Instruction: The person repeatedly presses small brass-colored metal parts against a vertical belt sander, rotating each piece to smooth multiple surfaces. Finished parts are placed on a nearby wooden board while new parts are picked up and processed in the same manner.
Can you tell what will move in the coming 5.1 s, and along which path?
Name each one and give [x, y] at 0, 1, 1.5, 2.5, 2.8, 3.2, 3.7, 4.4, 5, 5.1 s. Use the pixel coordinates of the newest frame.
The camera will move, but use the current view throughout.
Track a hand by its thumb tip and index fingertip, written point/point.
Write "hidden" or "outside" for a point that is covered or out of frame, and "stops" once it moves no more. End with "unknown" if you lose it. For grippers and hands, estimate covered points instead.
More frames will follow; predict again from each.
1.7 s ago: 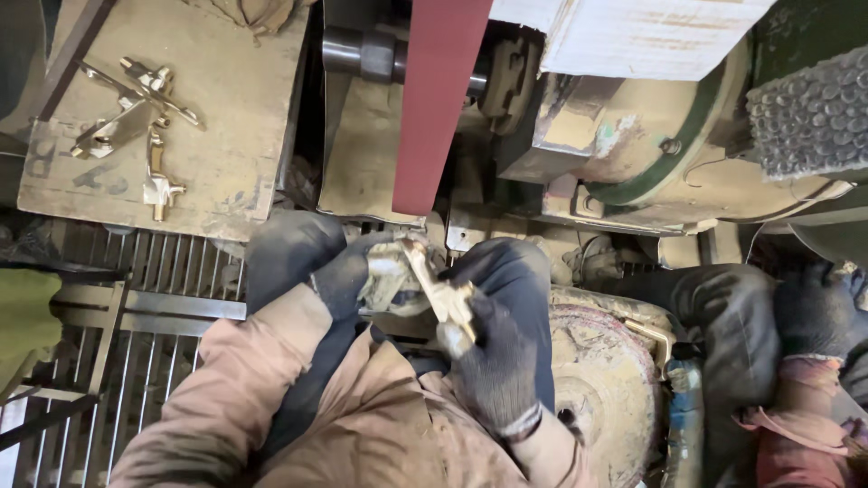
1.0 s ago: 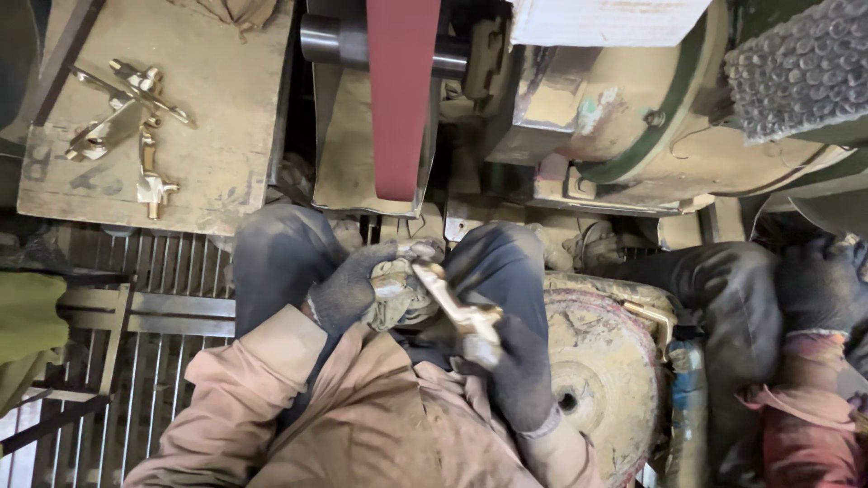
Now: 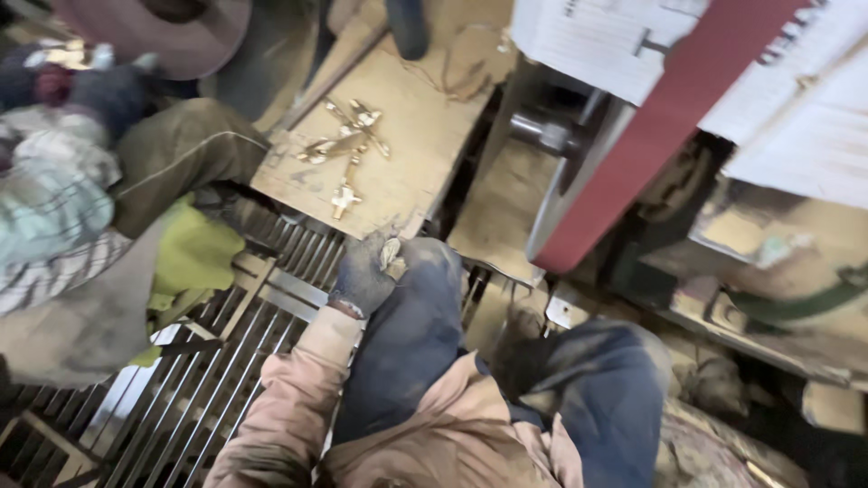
brass faucet body: [346, 188] [335, 179] [343, 266] [569, 381] [564, 351] [564, 294] [562, 288] [560, 281] [548, 279] [548, 278]
crumpled dirty rag: [392, 256] [342, 280] [318, 292] [485, 354] [509, 342] [516, 304] [518, 303] [521, 311] [524, 306] [525, 304]
left hand: [410, 258]/[403, 226] [334, 197]/[319, 174] [335, 275]/[332, 269] [501, 393]/[511, 333] [527, 362]/[534, 318] [543, 305]/[544, 287] [542, 301]/[544, 290] [542, 305]/[544, 297] [545, 294]/[551, 291] [545, 291]/[551, 289]
right hand: [598, 390]/[595, 370] [578, 358]/[576, 342] [590, 388]/[592, 367] [650, 388]/[613, 353] [607, 385]/[620, 344] [595, 318]/[617, 299] [590, 299]/[611, 278] [589, 262]/[596, 239] [594, 232]/[586, 230] [595, 229]/[584, 231]

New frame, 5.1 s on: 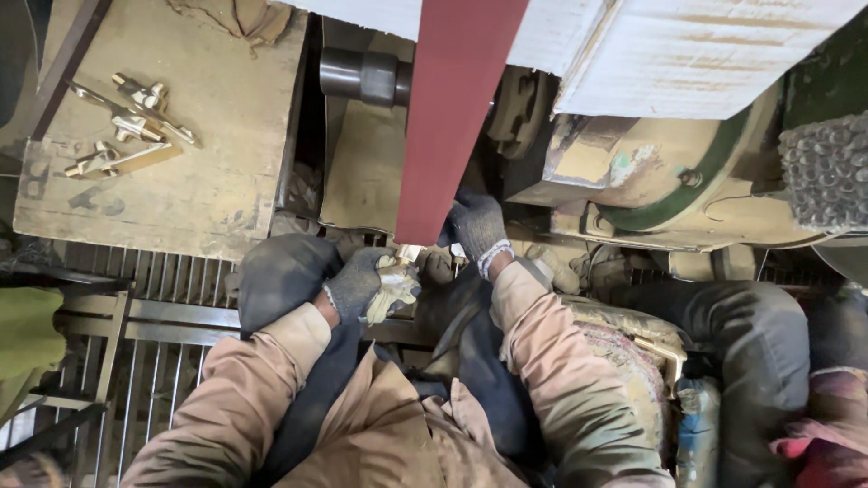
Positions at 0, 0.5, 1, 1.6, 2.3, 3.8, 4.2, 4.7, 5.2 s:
brass faucet body: [411, 251] [412, 262] [424, 355] [398, 345] [389, 247] [392, 247] [381, 233] [393, 318] [389, 312]
crumpled dirty rag: [392, 289] [385, 300] [352, 354] [353, 367] [354, 276] [355, 274] [353, 273] [342, 344] [337, 341]
left hand: [409, 269]/[416, 263] [399, 277]/[407, 274] [365, 361]/[389, 311] [340, 363]/[367, 307] [368, 240]/[370, 219] [359, 238]/[371, 222] [360, 218]/[375, 228] [352, 328]/[361, 291] [342, 329]/[358, 283]
right hand: [438, 191]/[430, 194] [436, 223]/[428, 231] [459, 389]/[472, 352] [452, 374]/[456, 349] [434, 251]/[427, 247] [433, 262]/[435, 247] [425, 253]/[421, 254] [445, 332]/[445, 304] [450, 333]/[455, 312]

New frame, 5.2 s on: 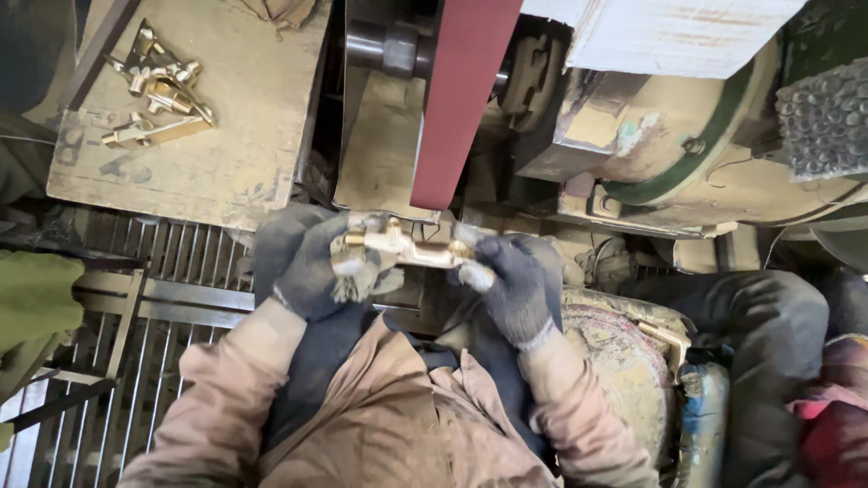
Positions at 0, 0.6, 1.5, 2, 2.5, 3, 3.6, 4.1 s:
brass faucet body: [410, 249] [402, 198] [500, 319] [444, 349] [439, 321] [432, 225] [432, 213] [432, 206]
crumpled dirty rag: [361, 274] [371, 229] [293, 284] [374, 314] [381, 319] [380, 235] [391, 231] [393, 232]
left hand: [367, 259]/[381, 223] [380, 186]/[387, 189] [339, 301]/[294, 239] [389, 334]/[393, 280] [396, 337]/[409, 291] [401, 242]/[399, 218] [404, 224]/[406, 207] [410, 207]/[415, 205]
right hand: [465, 270]/[471, 253] [447, 195]/[444, 208] [512, 301]/[496, 275] [451, 344]/[444, 329] [459, 346]/[468, 303] [447, 241]/[453, 212] [454, 219]/[458, 195] [457, 203]/[458, 197]

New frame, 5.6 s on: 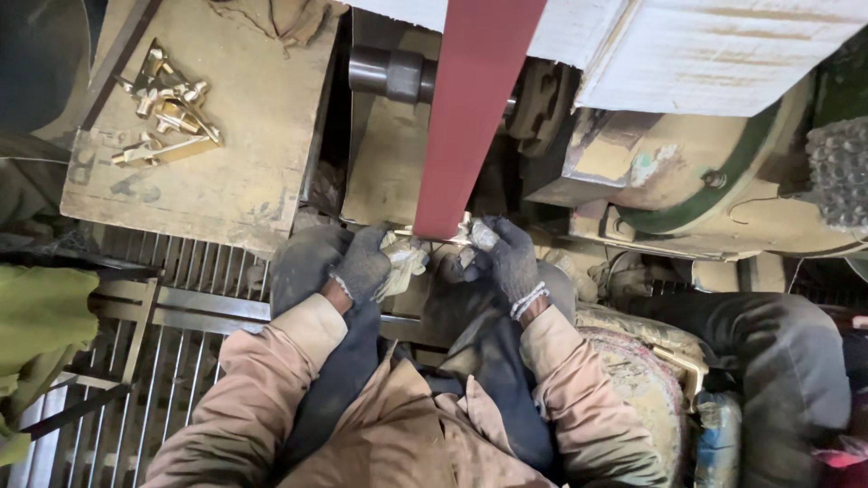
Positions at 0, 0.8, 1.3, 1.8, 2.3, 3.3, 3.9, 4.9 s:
brass faucet body: [441, 236] [455, 294] [464, 335] [468, 298] [467, 254] [468, 343] [469, 309] [468, 277]
crumpled dirty rag: [401, 264] [393, 322] [397, 354] [412, 314] [421, 275] [400, 354] [397, 337] [402, 300]
left hand: [417, 243]/[423, 236] [410, 309]/[423, 285] [411, 352]/[429, 317] [434, 300]/[447, 281] [438, 240]/[445, 243] [416, 343]/[440, 315] [413, 333]/[430, 310] [416, 291]/[429, 268]
right hand: [476, 223]/[468, 222] [484, 329]/[480, 306] [490, 390]/[496, 354] [480, 348]/[497, 299] [463, 269]/[489, 234] [475, 405]/[494, 359] [489, 354]/[500, 324] [501, 321]/[513, 303]

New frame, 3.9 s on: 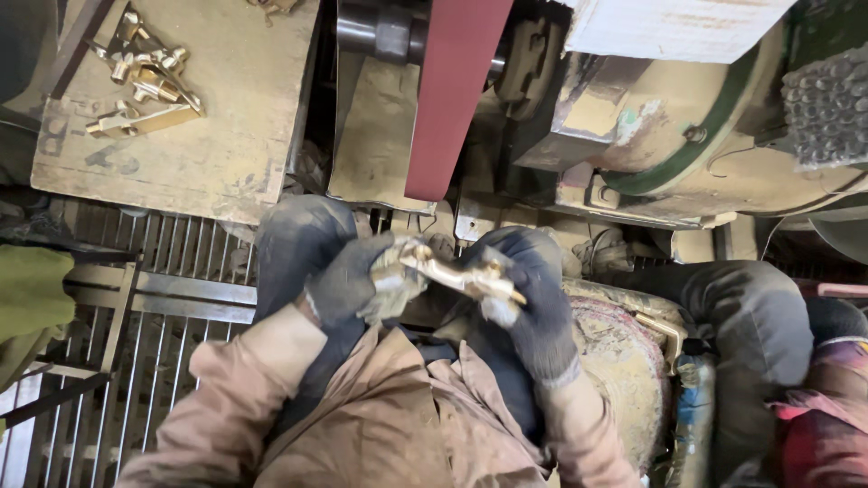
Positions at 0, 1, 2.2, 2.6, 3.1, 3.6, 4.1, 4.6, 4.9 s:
brass faucet body: [458, 275] [458, 245] hidden [601, 378] stops
brass faucet body: [141, 121] [141, 121] [141, 121] [141, 121] [146, 113] [178, 151] [231, 217] [432, 310] [465, 312]
crumpled dirty rag: [392, 285] [394, 256] [388, 245] [268, 187] [107, 96] [152, 160] [201, 229] [404, 313] [383, 303]
left hand: [408, 280]/[424, 259] [409, 247]/[421, 226] [401, 243]/[407, 224] [267, 172]/[266, 150] [127, 103]/[100, 69] [167, 153]/[149, 137] [233, 238]/[207, 202] [411, 322]/[411, 268] [403, 321]/[401, 268]
right hand: [482, 299]/[492, 271] [494, 269]/[504, 253] [618, 331]/[624, 314] [471, 280]/[474, 263] [471, 259]/[474, 244] [467, 260]/[468, 249] [457, 282]/[460, 262] [451, 310]/[449, 293] [494, 329]/[504, 309]

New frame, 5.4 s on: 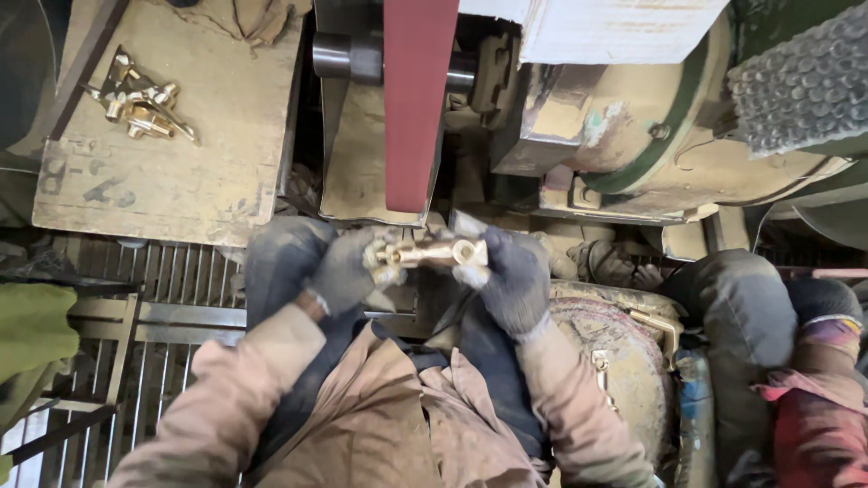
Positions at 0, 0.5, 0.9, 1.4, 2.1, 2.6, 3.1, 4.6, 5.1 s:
brass faucet body: [431, 253] [422, 219] [417, 214] [410, 220] [404, 219] [406, 261] [399, 290] [383, 206] [382, 200]
crumpled dirty rag: [381, 267] [386, 247] [387, 258] [388, 268] [387, 258] [356, 283] [340, 295] [352, 231] [357, 231]
left hand: [398, 275]/[398, 247] [407, 239]/[404, 213] [410, 242]/[407, 225] [412, 246]/[412, 236] [404, 226]/[412, 221] [376, 278]/[388, 252] [352, 299]/[369, 256] [367, 205]/[364, 184] [365, 190]/[371, 183]
right hand: [453, 268]/[471, 244] [439, 225]/[453, 204] [433, 204]/[436, 172] [427, 169]/[423, 154] [424, 158]/[418, 176] [455, 253]/[451, 236] [446, 323]/[442, 278] [426, 201]/[419, 199] [423, 192]/[421, 199]

